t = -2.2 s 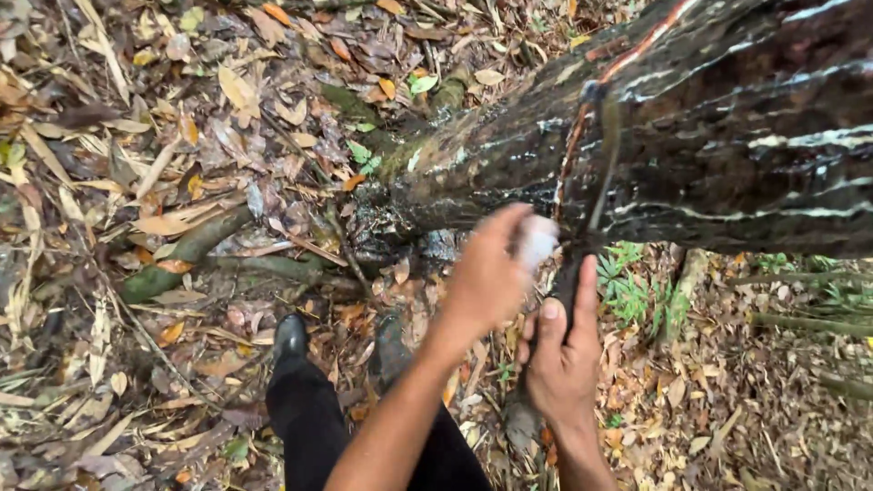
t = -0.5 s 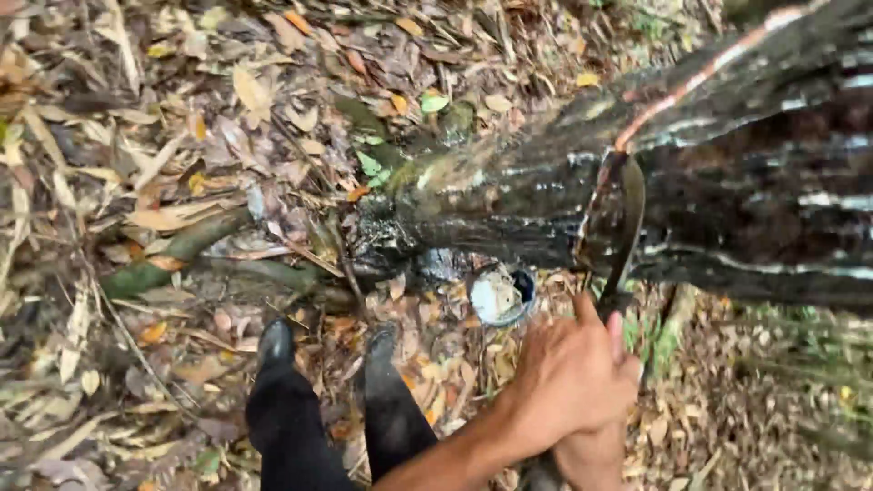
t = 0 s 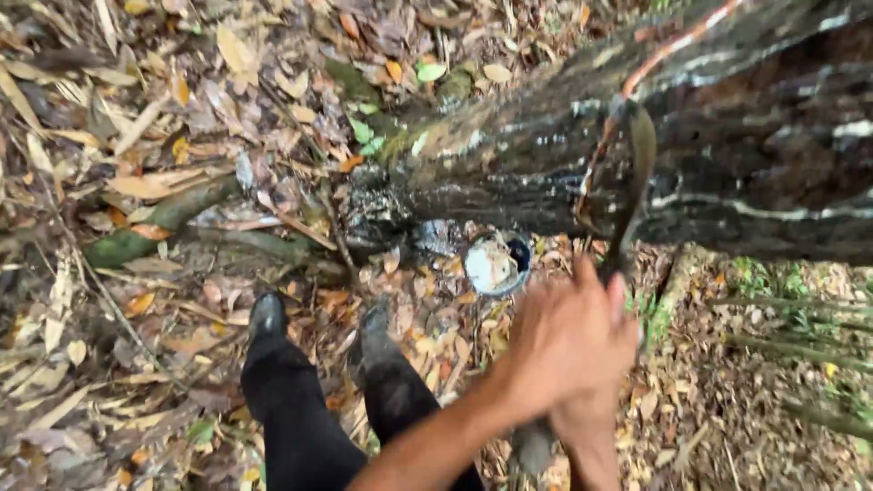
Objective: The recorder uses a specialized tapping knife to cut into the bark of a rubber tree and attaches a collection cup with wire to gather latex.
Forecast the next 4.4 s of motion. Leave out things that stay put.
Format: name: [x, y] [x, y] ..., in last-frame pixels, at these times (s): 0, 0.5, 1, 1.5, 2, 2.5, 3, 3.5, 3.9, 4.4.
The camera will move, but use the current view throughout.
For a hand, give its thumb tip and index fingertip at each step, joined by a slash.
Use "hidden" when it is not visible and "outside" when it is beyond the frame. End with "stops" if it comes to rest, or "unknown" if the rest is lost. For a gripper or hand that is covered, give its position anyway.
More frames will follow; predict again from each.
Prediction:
curved tapping knife with dark handle: [614, 259] [601, 292] [599, 260] [598, 256] [591, 260] [606, 256] [597, 258] [595, 282] [607, 304] [640, 321]
left hand: [619, 323]/[592, 313] [615, 329]/[582, 302] [611, 299]/[577, 266] [610, 314]/[577, 294] [613, 327]/[575, 312] [637, 284]/[582, 256] [599, 320]/[569, 279] [604, 333]/[576, 299] [613, 332]/[583, 304] [589, 303]/[562, 272]

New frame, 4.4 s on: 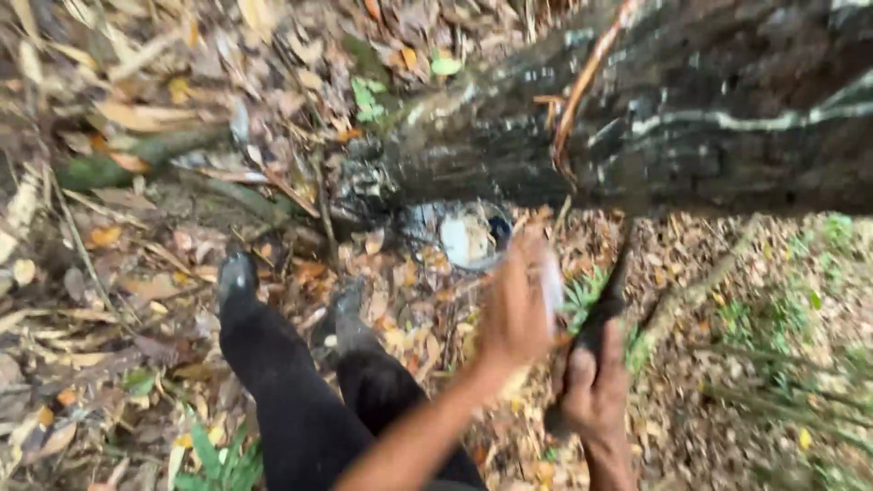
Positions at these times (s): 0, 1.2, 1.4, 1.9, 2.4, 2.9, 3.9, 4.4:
curved tapping knife with dark handle: [610, 297] [571, 241] [568, 283] [620, 270] [587, 259] [592, 227] [653, 252] [614, 222]
left hand: [556, 253]/[534, 225] [606, 282]/[557, 234] [598, 323]/[560, 283] [554, 210]/[537, 180] [495, 226]/[490, 203] [608, 270]/[566, 231] [556, 193]/[533, 170] [583, 259]/[583, 245]
right hand: [571, 359]/[605, 318] [522, 329]/[567, 287] [542, 345]/[583, 303] [593, 332]/[628, 284] [572, 320]/[597, 272] [565, 304]/[595, 262] [640, 314]/[663, 270] [611, 283]/[620, 239]

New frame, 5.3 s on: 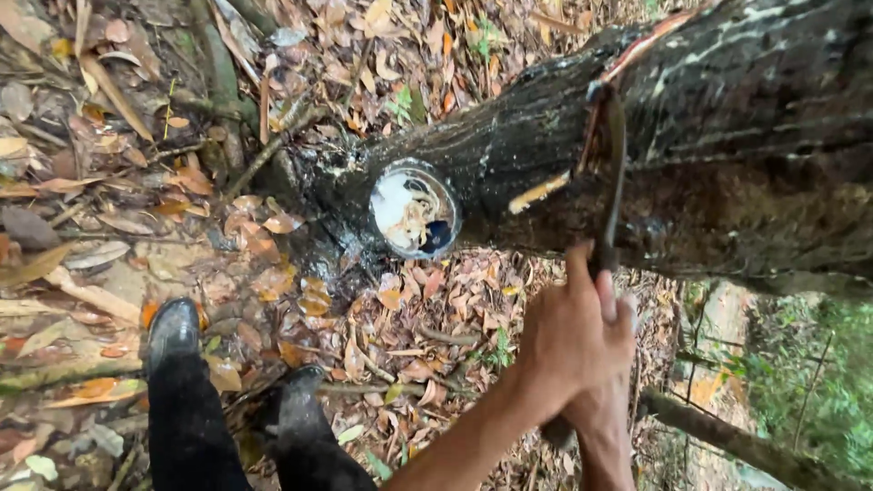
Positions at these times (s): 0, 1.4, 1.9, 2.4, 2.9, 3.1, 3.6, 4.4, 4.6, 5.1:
curved tapping knife with dark handle: [603, 256] [607, 263] [607, 268] [633, 274] [607, 265] [610, 272] [608, 268] [624, 280] [594, 280] [605, 283]
small yellowish latex spout: [539, 194] [539, 194] [539, 194] [539, 194] [552, 255] [582, 271] [595, 282] [612, 297] [579, 288] [592, 289]
left hand: [623, 306]/[592, 269] [621, 298]/[599, 269] [620, 314]/[591, 285] [601, 255]/[559, 219] [560, 304]/[549, 300] [599, 304]/[589, 302] [602, 307]/[585, 308] [610, 330]/[594, 330] [592, 323]/[577, 325] [605, 334]/[587, 327]
right hand: [553, 332]/[586, 293] [565, 313]/[581, 286] [558, 328]/[578, 307] [586, 329]/[617, 287] [588, 320]/[599, 293] [579, 334]/[576, 321] [551, 338]/[558, 322] [572, 468]/[591, 419] [532, 383]/[545, 353] [546, 377]/[552, 349]

